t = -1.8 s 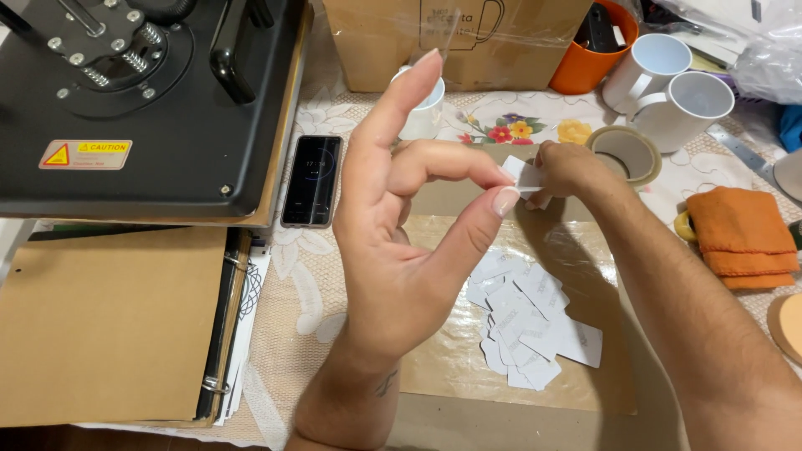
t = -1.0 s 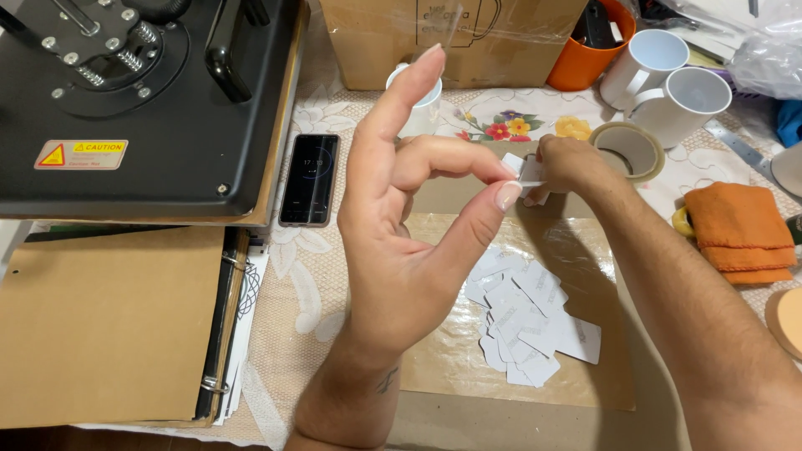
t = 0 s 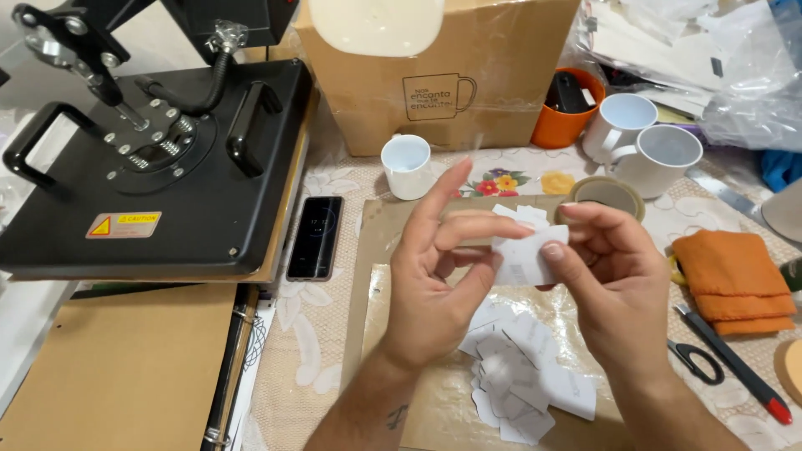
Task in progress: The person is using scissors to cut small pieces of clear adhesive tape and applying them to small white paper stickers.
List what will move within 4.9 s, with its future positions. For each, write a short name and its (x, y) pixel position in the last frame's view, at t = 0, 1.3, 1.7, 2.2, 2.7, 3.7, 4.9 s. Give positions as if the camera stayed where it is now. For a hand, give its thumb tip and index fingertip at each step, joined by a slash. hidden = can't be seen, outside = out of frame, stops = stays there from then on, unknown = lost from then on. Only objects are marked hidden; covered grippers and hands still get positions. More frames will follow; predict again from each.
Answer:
white paper sticker: (531, 256) (537, 246) (548, 252) (553, 250) (529, 347) stops
strip of clear tape: hidden (416, 137) (426, 145) (427, 156) (475, 195) (561, 266) (532, 263)
left hand: (503, 252)/(463, 163) (503, 251)/(419, 158) (513, 268)/(424, 170) (521, 280)/(422, 182) (508, 265)/(495, 210) (531, 271)/(536, 252) (526, 269)/(525, 263)
right hand: (547, 247)/(561, 212) (549, 268)/(555, 259) (549, 264)/(557, 256) (549, 261)/(577, 230) (529, 326)/(528, 319) (582, 282)/(589, 272) (680, 398)/(698, 388)

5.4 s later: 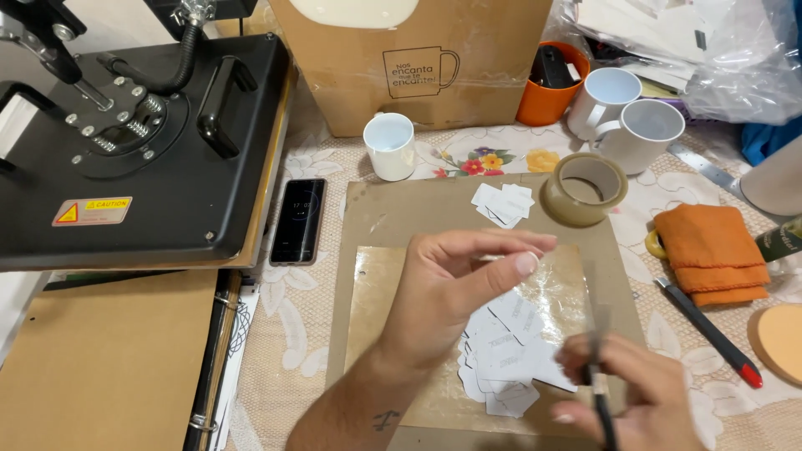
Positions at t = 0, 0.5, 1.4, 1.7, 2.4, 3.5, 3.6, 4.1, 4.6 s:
black-handled scissors: (598, 373) (556, 338) (559, 333) (560, 325) (555, 305) (653, 337) stops
white rectangular paper sticker: hidden hidden hidden hidden hidden hidden hidden (503, 188) (509, 208)
left hand: (534, 262)/(541, 254) (532, 265)/(545, 258) (536, 268)/(546, 262) (533, 269)/(536, 264) (504, 249)/(497, 178) (420, 236)/(379, 169) (419, 236)/(379, 169) (415, 230)/(372, 164) (487, 243)/(454, 176)
right hand: (555, 407)/(571, 363) (512, 383)/(531, 351) (511, 376)/(538, 352) (509, 355)/(542, 339) (557, 308)/(578, 294) (504, 206)/(514, 207) (501, 209)/(516, 206) (507, 188)/(516, 178) (536, 208)/(544, 191)

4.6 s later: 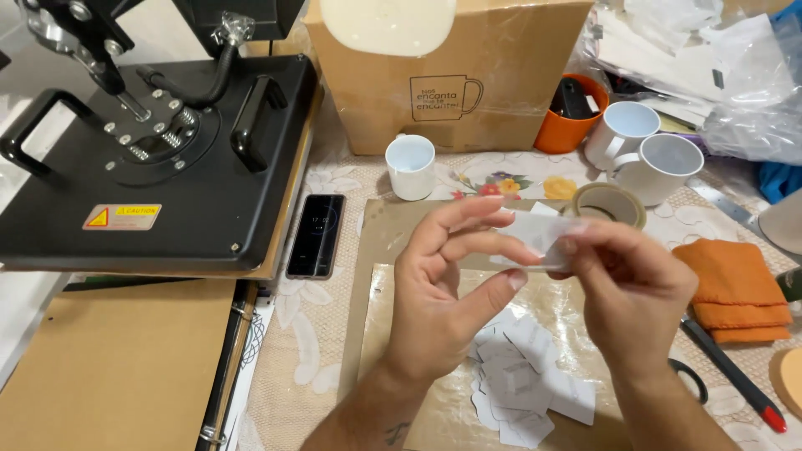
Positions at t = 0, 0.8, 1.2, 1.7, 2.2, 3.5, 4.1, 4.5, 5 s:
white rectangular paper sticker: (539, 238) (545, 231) (551, 245) (547, 248) (545, 254) (547, 271) (550, 252) (539, 260) (543, 272)
left hand: (527, 275)/(496, 208) (533, 267)/(507, 206) (511, 248)/(468, 178) (521, 249)/(506, 177) (534, 263)/(515, 184) (530, 282)/(517, 199) (528, 270)/(482, 187) (523, 265)/(473, 183) (516, 263)/(498, 190)
right hand: (566, 240)/(575, 224) (569, 263)/(572, 251) (586, 247)/(586, 251) (562, 270)/(568, 278) (560, 259)/(567, 262) (597, 257)/(616, 243) (540, 277)/(538, 286) (555, 298)/(565, 291) (640, 303)/(655, 259)

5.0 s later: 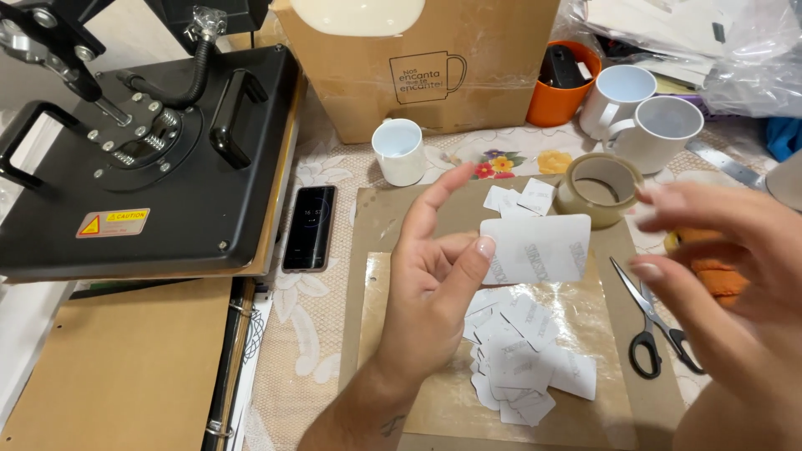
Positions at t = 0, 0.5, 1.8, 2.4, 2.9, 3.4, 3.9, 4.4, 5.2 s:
white rectangular paper sticker: (536, 249) (522, 397) stops
white square paper sticker: hidden hidden (539, 198) (521, 157) (539, 226) (539, 239) (544, 237) (548, 325) (541, 327)
left hand: (490, 242)/(472, 167) (502, 276)/(524, 233) (539, 204)/(550, 176) (518, 155)/(514, 145) (515, 225)/(531, 198) (514, 240)/(536, 213) (529, 255)/(533, 214) (464, 226)/(460, 214) (384, 177)/(384, 179)
right hand: (626, 274)/(640, 227) (542, 268)/(526, 245) (750, 217)/(748, 205) (699, 214)/(716, 207) (564, 243)/(568, 251) (550, 248)/(560, 254) (552, 242)/(573, 250) (552, 326)/(558, 313) (440, 219)/(446, 215)

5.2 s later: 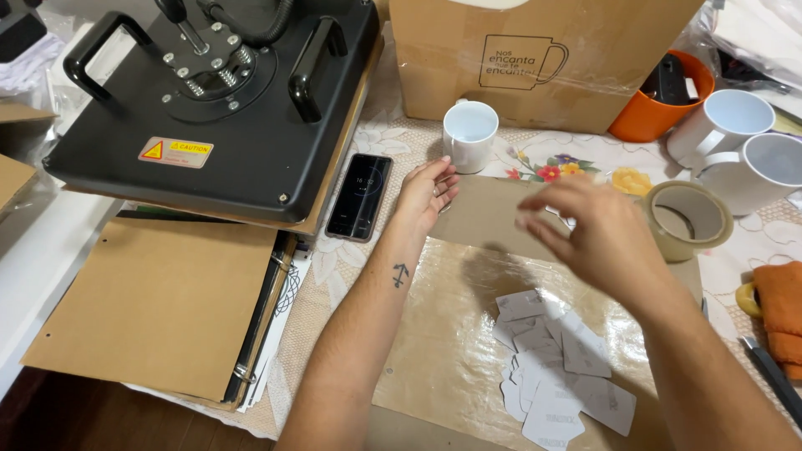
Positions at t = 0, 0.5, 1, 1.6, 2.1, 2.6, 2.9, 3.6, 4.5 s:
black-handled scissors: (704, 308) (704, 308) (704, 308) (704, 308) (704, 308) (704, 308) (704, 308) (735, 393) (698, 447)
strip of clear tape: hidden hidden (462, 105) (470, 164) (583, 271) (687, 305) (670, 302) (636, 322) (686, 344)
left hand: (449, 157)/(447, 159) (456, 160)/(452, 158) (464, 157)/(461, 158) (464, 173)/(460, 174) (561, 276)/(554, 283) (664, 323)/(658, 294) (657, 302)/(648, 299) (623, 320)/(624, 313) (663, 345)/(661, 341)
right hand: (519, 216)/(525, 214) (491, 112)/(460, 110) (488, 111)/(465, 110) (487, 96)/(473, 89) (609, 272)/(607, 263) (719, 325)/(709, 322) (730, 340)/(748, 295) (735, 428)/(750, 401) outside/(642, 425)

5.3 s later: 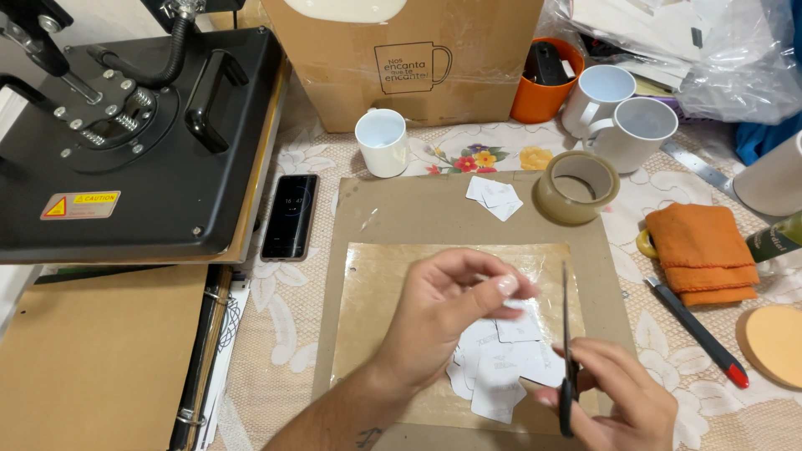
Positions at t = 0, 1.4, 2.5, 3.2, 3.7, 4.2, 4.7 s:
black-handled scissors: (568, 357) (614, 329) (614, 329) (614, 329) (614, 329) hidden hidden
small white paper sticker: hidden (500, 202) (488, 222) (504, 224) (497, 366) (495, 352) (495, 352)
left hand: (511, 285)/(511, 281) (410, 258)/(336, 154) (443, 274)/(399, 172) (441, 296)/(395, 196) (456, 299)/(423, 201) (475, 296)/(445, 204) (398, 254)/(339, 171)
right hand: (538, 385)/(561, 352) (507, 217)/(491, 207) (511, 224)/(519, 203) (536, 237)/(534, 212) (493, 350)/(484, 337) (530, 287)/(518, 270) (492, 193)/(492, 162)

